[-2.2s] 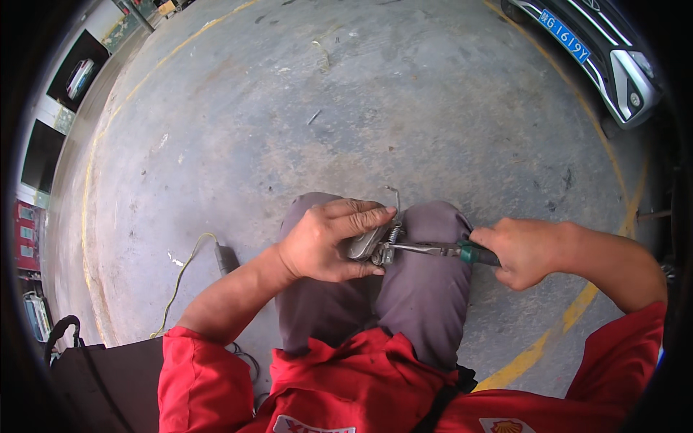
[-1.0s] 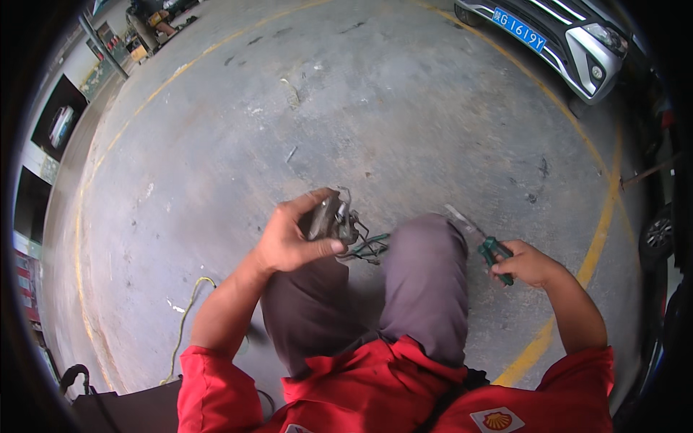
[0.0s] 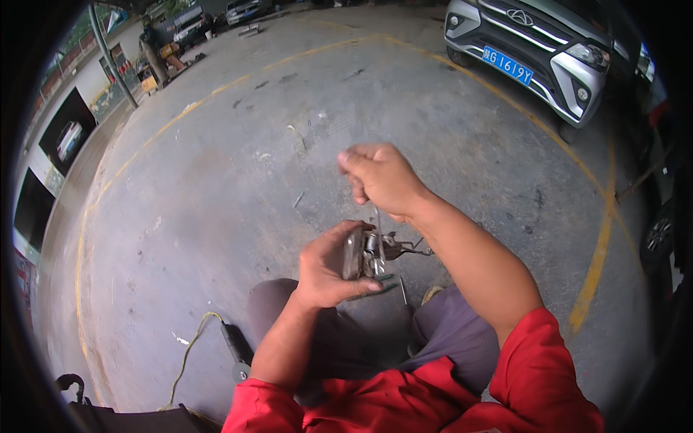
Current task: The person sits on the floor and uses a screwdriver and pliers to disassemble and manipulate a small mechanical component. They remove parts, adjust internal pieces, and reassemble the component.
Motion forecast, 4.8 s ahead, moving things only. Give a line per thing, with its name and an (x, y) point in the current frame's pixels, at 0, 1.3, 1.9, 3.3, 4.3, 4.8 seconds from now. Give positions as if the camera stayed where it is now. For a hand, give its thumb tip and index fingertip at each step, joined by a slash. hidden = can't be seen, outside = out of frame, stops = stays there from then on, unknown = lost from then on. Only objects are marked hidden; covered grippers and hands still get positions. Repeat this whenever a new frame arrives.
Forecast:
metal car door latch assembly with rods: (366, 252) (381, 264) (370, 276) (355, 248) (361, 253) (351, 244)
left hand: (381, 291)/(364, 224) (389, 291)/(370, 238) (375, 286)/(363, 260) (331, 248)/(337, 231) (340, 255)/(343, 235) (329, 244)/(336, 227)
right hand: (340, 160)/(341, 177) (387, 205)/(398, 215) (367, 221)/(377, 232) (381, 176)/(375, 197) (383, 187)/(377, 208) (386, 186)/(378, 199)

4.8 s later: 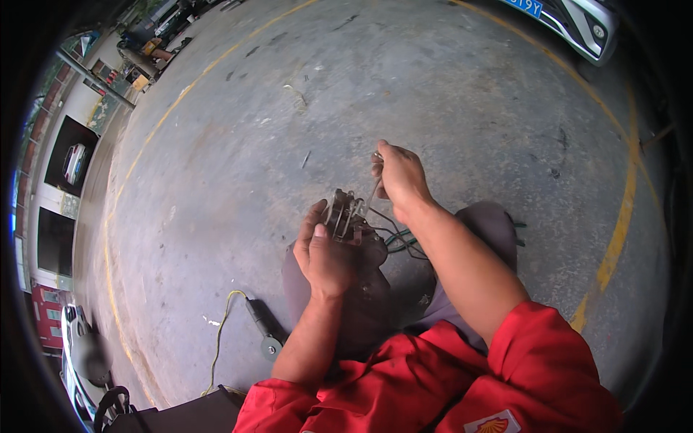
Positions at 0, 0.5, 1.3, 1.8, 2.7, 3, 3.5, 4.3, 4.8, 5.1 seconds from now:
metal car door latch assembly with rods: (346, 218) (320, 228) (325, 259) (349, 274) (329, 290) (341, 291) (358, 310) (360, 328) (371, 336) (372, 335)
green-handled needle-nose pliers: (518, 233) (518, 233) (518, 233) (518, 233) (518, 233) (518, 233) (476, 261) (465, 330) (452, 309) (452, 318)
left hand: (317, 225)/(328, 200) (281, 254)/(298, 214) (299, 303)/(301, 235) (354, 311)/(339, 246) (339, 311)/(325, 270) (353, 315)/(334, 266) (366, 331)/(352, 292) (363, 338)/(347, 312) (374, 346)/(361, 321) (376, 344)/(361, 319)
right hand: (380, 143)/(373, 159) (353, 237)/(357, 233) (343, 257)/(344, 229) (368, 259)/(366, 244) (509, 291)/(511, 288) (502, 298)/(513, 288) (497, 263)/(502, 257) (462, 377)/(461, 371) (439, 383)/(447, 369) (435, 385)/(445, 371)

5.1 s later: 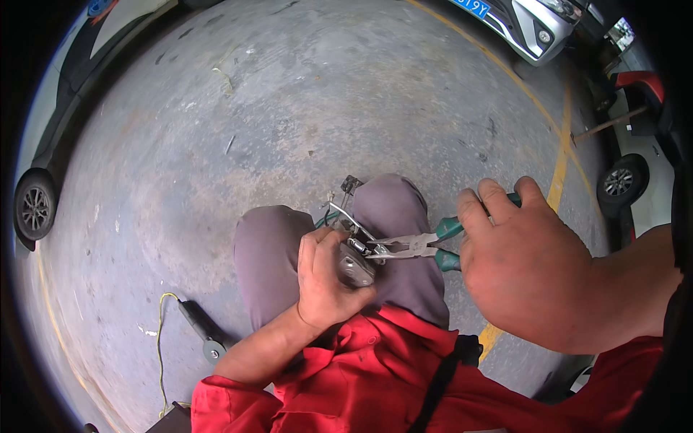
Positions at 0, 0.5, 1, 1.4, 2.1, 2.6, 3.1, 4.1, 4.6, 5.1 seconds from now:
green-handled needle-nose pliers: (431, 245) (422, 245) (419, 247) (414, 240) (399, 228) (413, 228) (412, 229) (415, 226) (407, 230) (409, 221)
left hand: (363, 275)/(345, 232) (364, 276)/(347, 234) (363, 276)/(345, 233) (363, 276)/(345, 233) (360, 275)/(338, 233) (360, 273)/(338, 234) (359, 269)/(330, 231) (367, 274)/(347, 237) stops
right hand: (494, 270)/(497, 248) (486, 268)/(490, 246) (481, 261)/(487, 243) (477, 251)/(485, 234) (478, 241)/(483, 229) (489, 238)/(487, 228) (484, 244)/(478, 227) (483, 234)/(478, 219) (477, 235)/(481, 220) (477, 221)/(477, 213)

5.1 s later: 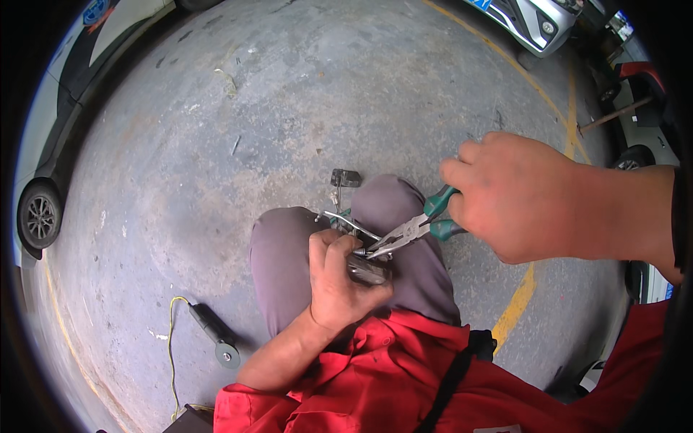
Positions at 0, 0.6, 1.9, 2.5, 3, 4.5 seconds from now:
metal car door latch assembly with rods: (368, 263) (371, 262) (318, 280) (311, 240) (283, 253) (259, 232)
green-handled needle-nose pliers: (424, 225) (403, 208) (391, 190) (326, 166) (313, 195) (276, 187)
left hand: (379, 273)/(355, 241) (380, 274)/(357, 241) (331, 304)/(314, 248) (287, 283)/(336, 208) (273, 274)/(261, 226) (249, 254)/(244, 249)
right hand: (491, 221)/(491, 213) (478, 193)/(476, 183) (452, 219)/(433, 207) (337, 220)/(318, 206) (302, 240)/(308, 230) (280, 228)/(286, 213)

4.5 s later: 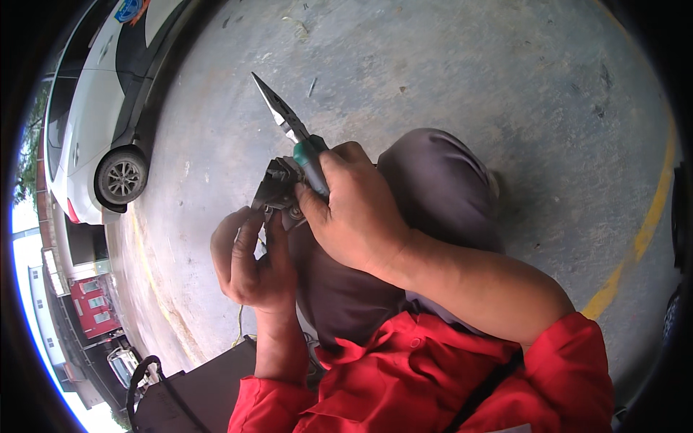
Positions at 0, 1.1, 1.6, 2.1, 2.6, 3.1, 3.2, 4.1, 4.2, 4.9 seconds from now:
metal car door latch assembly with rods: (280, 193) (311, 195) (295, 201) (293, 200) (302, 195) (305, 191) (303, 188) (295, 193) (298, 190) (302, 188)
green-handled needle-nose pliers: (302, 141) (390, 239) (396, 283) (389, 286) (390, 295) (384, 282) (408, 281) (411, 214) (409, 206) (393, 204)
left hand: (271, 215)/(257, 213) (312, 231)/(289, 189) (312, 234)/(287, 187) (314, 235)/(289, 188) (318, 234)/(290, 193) (319, 230)/(291, 190) (317, 233)/(290, 190) (312, 213)/(278, 168) (312, 208)/(278, 165) (318, 206)/(282, 167)
right hand: (306, 187)/(317, 169) (386, 291)/(392, 251) (398, 337)/(408, 315) (389, 340)/(405, 325) (391, 346)/(407, 351) (395, 334)/(429, 339) (412, 345)/(433, 322) (437, 263)/(438, 224) (442, 252)/(440, 213) (427, 247)/(423, 210)

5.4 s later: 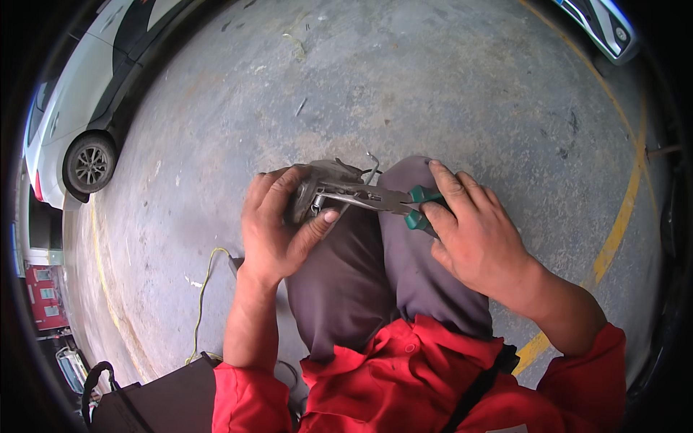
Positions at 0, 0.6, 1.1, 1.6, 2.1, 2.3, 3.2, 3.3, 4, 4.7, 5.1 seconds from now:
metal car door latch assembly with rods: (324, 191) (325, 191) (322, 198) (328, 173) (221, 99) (242, 143) (369, 242) (372, 252) (393, 224) (409, 228) (409, 220)
green-handled needle-nose pliers: (405, 204) (409, 211) (428, 205) (493, 226) hidden hidden hidden hidden hidden hidden hidden
left hand: (334, 214)/(304, 169) (333, 214)/(307, 170) (339, 238)/(308, 177) (336, 221)/(325, 144) (177, 137)/(226, 82) (160, 199)/(241, 120) (339, 330)/(368, 188) (347, 336)/(376, 194) (356, 224)/(398, 179) (378, 226)/(407, 188) (380, 221)/(406, 183)
right hand: (441, 240)/(435, 204) (439, 246)/(435, 216) (459, 228)/(454, 205) (489, 225)/(495, 224) (415, 82)/(421, 69) (440, 142)/(451, 98) (461, 207)/(464, 213) (444, 189)/(448, 204) (402, 143)/(435, 169) (435, 138)/(447, 172) (429, 137)/(445, 170)

